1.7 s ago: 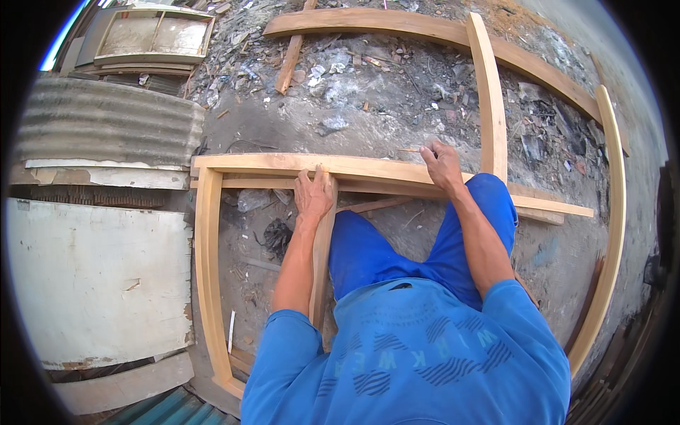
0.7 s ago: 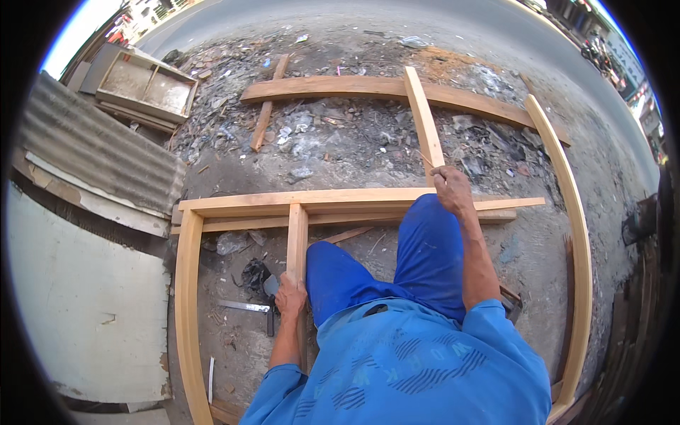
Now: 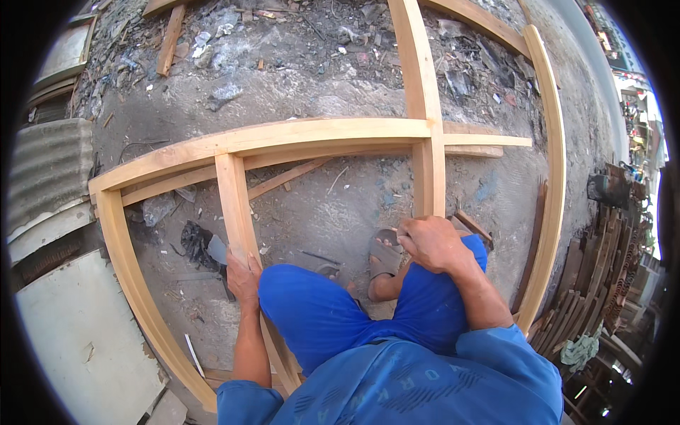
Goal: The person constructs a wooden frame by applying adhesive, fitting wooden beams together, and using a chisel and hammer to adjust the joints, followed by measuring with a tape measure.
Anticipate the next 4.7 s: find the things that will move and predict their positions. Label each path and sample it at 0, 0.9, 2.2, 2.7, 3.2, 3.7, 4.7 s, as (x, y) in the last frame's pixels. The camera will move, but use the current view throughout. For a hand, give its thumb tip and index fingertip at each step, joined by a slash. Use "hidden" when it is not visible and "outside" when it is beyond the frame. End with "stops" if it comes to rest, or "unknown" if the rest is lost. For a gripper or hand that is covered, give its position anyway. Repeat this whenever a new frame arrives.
thin wooden pencil: (399, 232) hidden (258, 237) (320, 419) (324, 421) (326, 423) hidden
left hand: (250, 255)/(230, 247) (361, 405)/(346, 384) (454, 379)/(456, 365) (439, 406)/(440, 394) (469, 371)/(469, 360) (431, 393)/(429, 384) (422, 417)/(423, 410)
right hand: (404, 238)/(412, 234) (486, 301)/(483, 299) (282, 222)/(282, 213) (314, 420)/(312, 416) outside outside (274, 409)/(264, 399)

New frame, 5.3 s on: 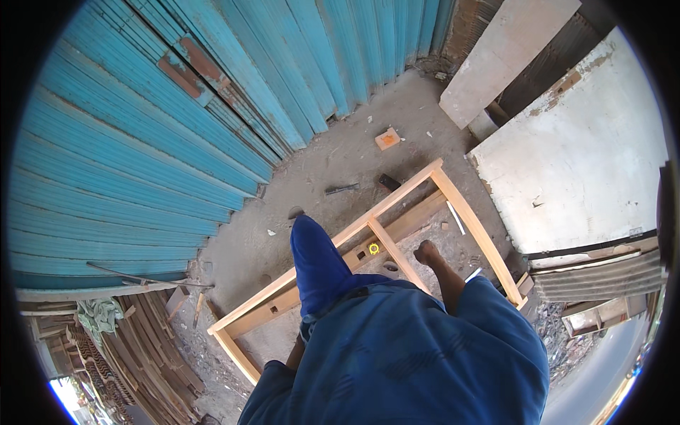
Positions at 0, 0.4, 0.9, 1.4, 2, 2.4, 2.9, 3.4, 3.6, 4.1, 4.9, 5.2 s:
left hand: (321, 309)/(320, 310) (299, 272)/(298, 271) (242, 199)/(246, 202) (280, 178)/(282, 179) (337, 103)/(336, 105) (373, 91)/(369, 93) (442, 78)/(440, 79) (453, 125)/(457, 129) (451, 155)/(459, 159) (443, 185)/(454, 182) stops
right hand: (417, 251)/(420, 250) (402, 247)/(404, 245) (375, 233)/(377, 234) (357, 212)/(359, 213) (389, 158)/(391, 159) (391, 153)/(390, 161) (396, 117)/(394, 123) (391, 115)/(388, 118) (395, 135)/(394, 140) (421, 163)/(424, 170) stops

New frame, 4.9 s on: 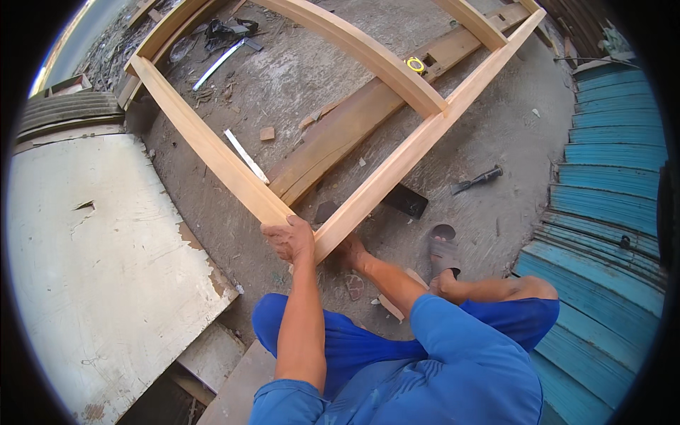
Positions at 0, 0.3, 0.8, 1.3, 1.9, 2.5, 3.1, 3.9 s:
left hand: (289, 219)/(263, 228) (287, 217)/(259, 227) (286, 216)/(260, 225) (289, 212)/(260, 221) (283, 205)/(263, 215) (253, 185)/(239, 201) (257, 195)/(242, 209) (271, 199)/(257, 209)
right hand: (333, 250)/(326, 240) (338, 256)/(334, 246) (416, 218)/(421, 217) (473, 188)/(477, 184) (503, 233)/(502, 233) (374, 82)/(377, 71) (277, 84)/(273, 76) (268, 57)/(267, 51)

